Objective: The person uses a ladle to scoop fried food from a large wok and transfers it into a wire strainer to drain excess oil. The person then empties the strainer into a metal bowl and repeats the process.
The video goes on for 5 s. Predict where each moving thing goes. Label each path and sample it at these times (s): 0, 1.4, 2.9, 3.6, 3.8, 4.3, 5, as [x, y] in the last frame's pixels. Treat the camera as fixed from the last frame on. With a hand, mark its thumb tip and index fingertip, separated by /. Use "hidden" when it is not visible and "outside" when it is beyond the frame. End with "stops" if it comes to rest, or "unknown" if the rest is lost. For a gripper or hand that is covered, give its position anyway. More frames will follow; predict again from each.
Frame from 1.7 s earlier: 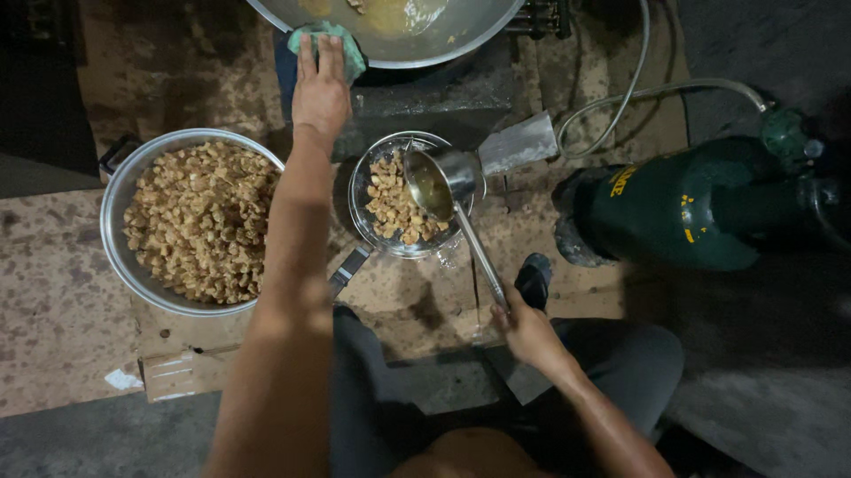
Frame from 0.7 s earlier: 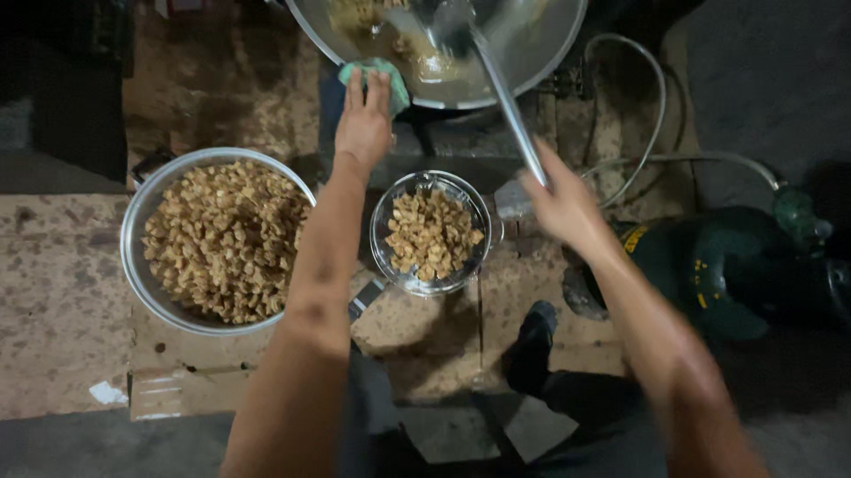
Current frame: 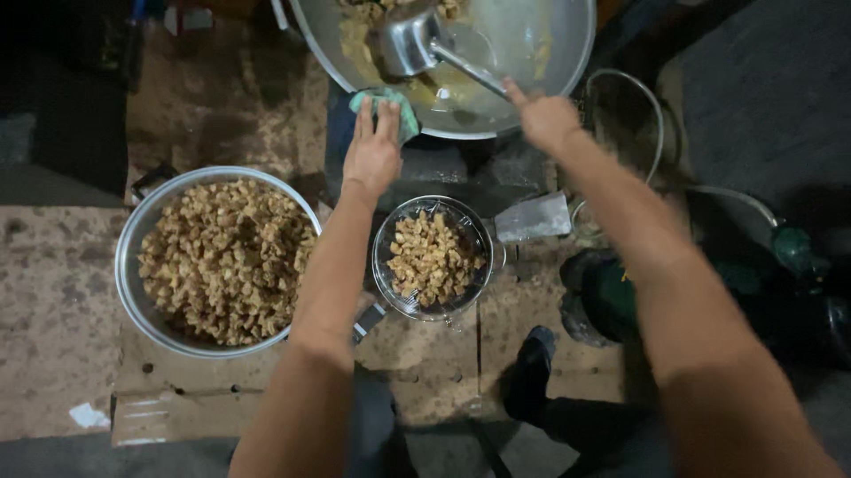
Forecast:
long-handled steel ladle: [428, 48] [377, 42] [505, 255] [518, 44] [469, 74] [433, 79] [501, 249]
large metal wok: [449, 33] [438, 20] [433, 41] [431, 27] [434, 47] [446, 27] [430, 83]
left hand: [395, 152]/[391, 101] [386, 151]/[386, 117] [384, 139]/[381, 96] stops
right hand: [531, 112]/[509, 78] [415, 107]/[418, 115] [550, 381]/[539, 357] [518, 127]/[523, 116] [476, 159]/[478, 147] [474, 150]/[467, 155] [536, 365]/[541, 328]

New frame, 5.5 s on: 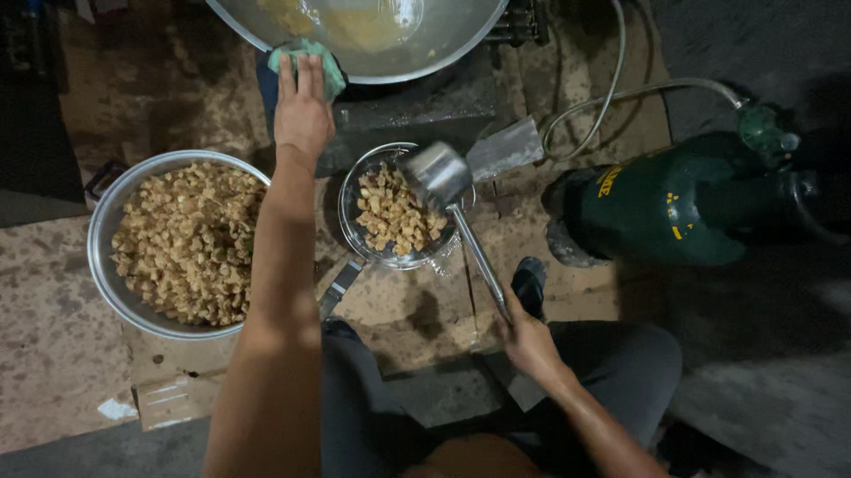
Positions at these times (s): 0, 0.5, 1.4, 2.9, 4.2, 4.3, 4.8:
long-handled steel ladle: [448, 198] [443, 32] [348, 15] [483, 103] outside outside [375, 6]
large metal wok: [359, 21] outside outside outside outside outside outside
right hand: [496, 320]/[506, 279] [511, 151]/[504, 149] [413, 91]/[406, 94] [541, 238]/[531, 214] [387, 45]/[389, 47] [418, 30]/[414, 33] [396, 92]/[396, 101]

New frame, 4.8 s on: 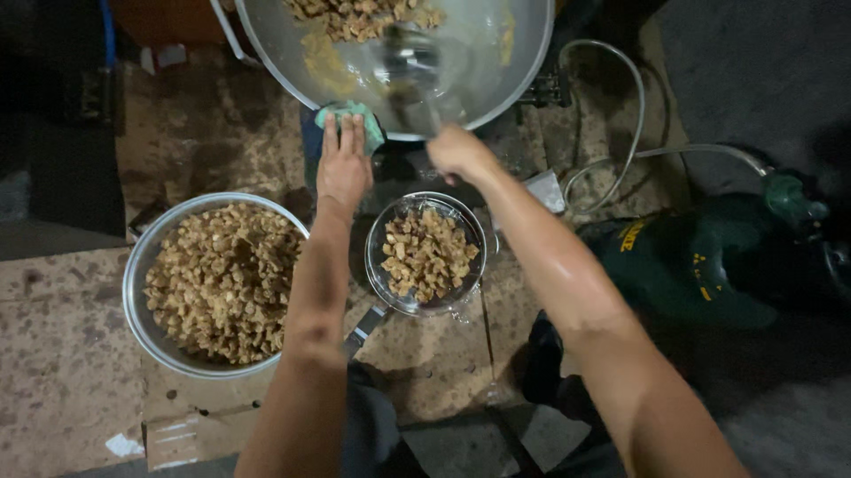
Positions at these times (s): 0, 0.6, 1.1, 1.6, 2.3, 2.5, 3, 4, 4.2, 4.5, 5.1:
long-handled steel ladle: [420, 74] [450, 89] [484, 237] [495, 245] [475, 2] [425, 39] [345, 53] [426, 71] [372, 73] [428, 91] [474, 243]
large metal wok: [395, 35] [405, 66] [410, 82] [405, 69] [401, 22] [409, 36] [401, 19] [400, 21] [398, 14] [411, 73] [401, 62]
right hand: [433, 151]/[433, 159] [518, 203]/[513, 176] [533, 351]/[541, 306] [555, 361]/[548, 335] [477, 78]/[485, 73] [443, 118]/[449, 108] [390, 120]/[383, 115] [446, 146]/[446, 143] [427, 123]/[425, 126] [508, 200]/[492, 178] [533, 364]/[539, 318]

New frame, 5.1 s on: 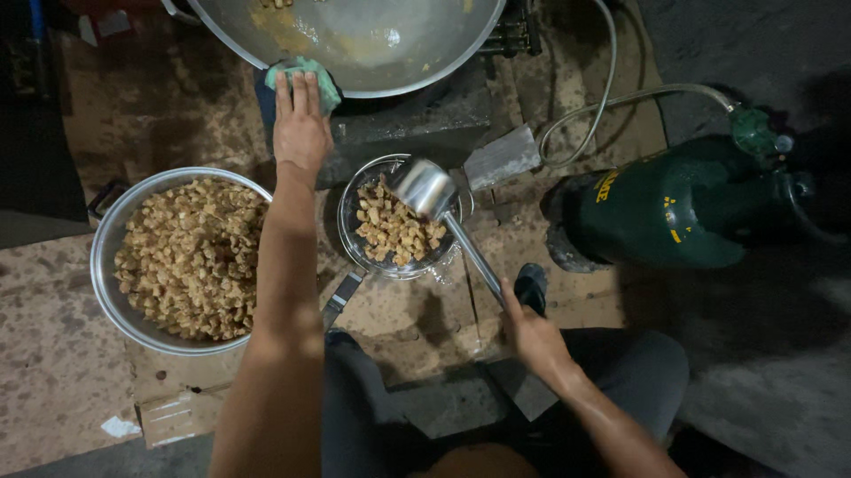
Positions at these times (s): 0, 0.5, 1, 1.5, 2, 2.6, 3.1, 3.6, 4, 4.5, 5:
long-handled steel ladle: [441, 208] [469, 170] outside [341, 21] [443, 154] [455, 201] [426, 31] [375, 23] [300, 16] [444, 100] [438, 197]
large metal wok: [348, 24] outside outside outside [351, 7] [350, 13] outside outside outside [346, 8] [344, 11]
right hand: [507, 323]/[510, 276] [542, 284]/[531, 271] [452, 68]/[459, 53] [403, 90]/[400, 91] [511, 290]/[512, 246] [501, 317]/[506, 279] [494, 141]/[495, 126] [405, 107]/[408, 99] [369, 75]/[375, 76] [507, 229]/[509, 191] [502, 313]/[505, 271]

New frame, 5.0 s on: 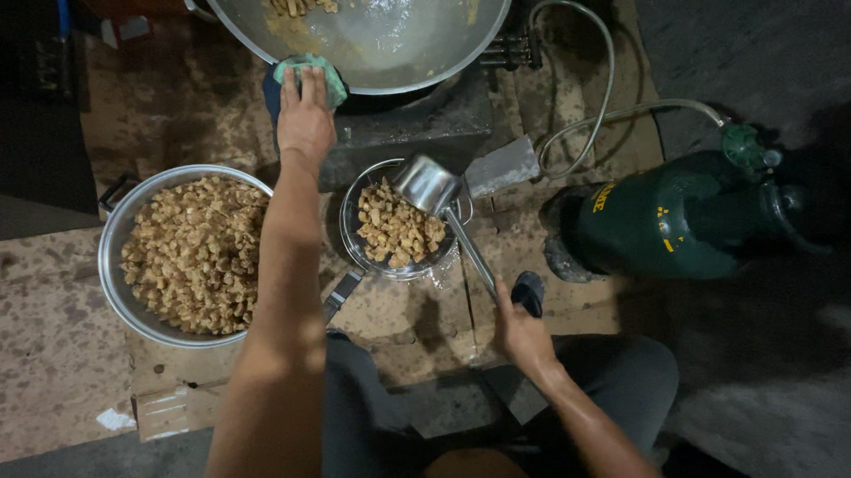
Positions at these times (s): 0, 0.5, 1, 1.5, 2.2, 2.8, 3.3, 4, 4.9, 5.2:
long-handled steel ladle: [441, 204] [467, 123] [433, 4] [342, 32] [434, 190] [461, 142] outside [390, 49] [486, 155] [405, 0]
green and dark blue potholder cloth: [307, 77] [309, 79] [311, 86] [305, 85] [306, 75] [307, 78] [306, 77] [306, 73] [271, 64] [273, 59]
large metal wok: [359, 24] outside outside outside [359, 21] [355, 3] outside outside outside outside
left hand: [328, 115]/[315, 69] [332, 113]/[317, 71] [329, 119]/[319, 76] [326, 115]/[313, 73] [321, 107]/[313, 65] [322, 110]/[313, 69] [324, 105]/[315, 66] [328, 106]/[316, 64] [294, 102]/[284, 55] [298, 93]/[288, 52]
right hand: [501, 320]/[504, 278] [540, 245]/[530, 232] [452, 84]/[457, 75] [399, 97]/[396, 97] [494, 309]/[502, 266] [537, 260]/[531, 257] [445, 87]/[448, 87] [479, 166]/[473, 143] [539, 284]/[535, 258] [431, 92]/[429, 78]

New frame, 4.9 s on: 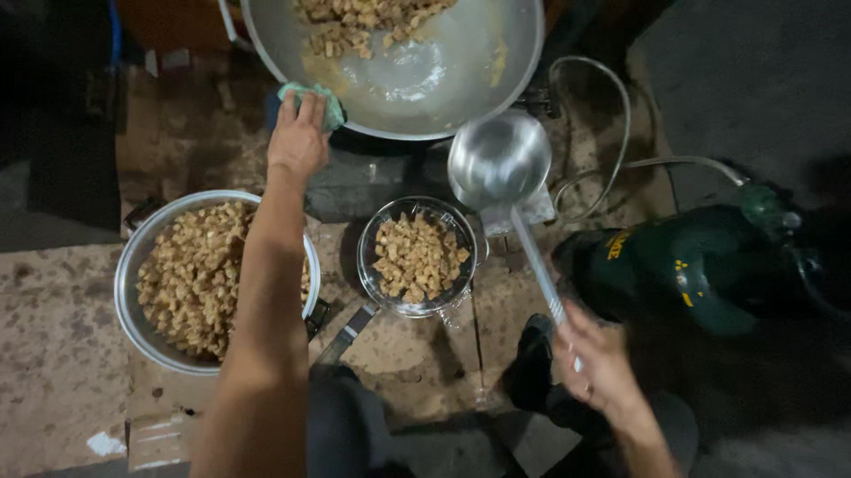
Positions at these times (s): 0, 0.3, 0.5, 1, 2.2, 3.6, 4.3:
long-handled steel ladle: [511, 199] [440, 54] [396, 46] [335, 41] [327, 50] [486, 196] [410, 78]
large metal wok: [394, 33] [390, 28] [389, 13] [391, 26] [388, 2] [384, 44] [389, 24]
left hand: [325, 139]/[320, 95] [330, 130]/[324, 93] [339, 138]/[330, 96] [334, 142]/[332, 98] [338, 139]/[330, 97] [329, 138]/[321, 94] [343, 138]/[335, 94]
right hand: [561, 329]/[555, 302] [459, 138]/[457, 124] [401, 118]/[411, 98] [348, 100]/[348, 99] [364, 103]/[364, 104] [552, 318]/[538, 295] [421, 138]/[424, 146]

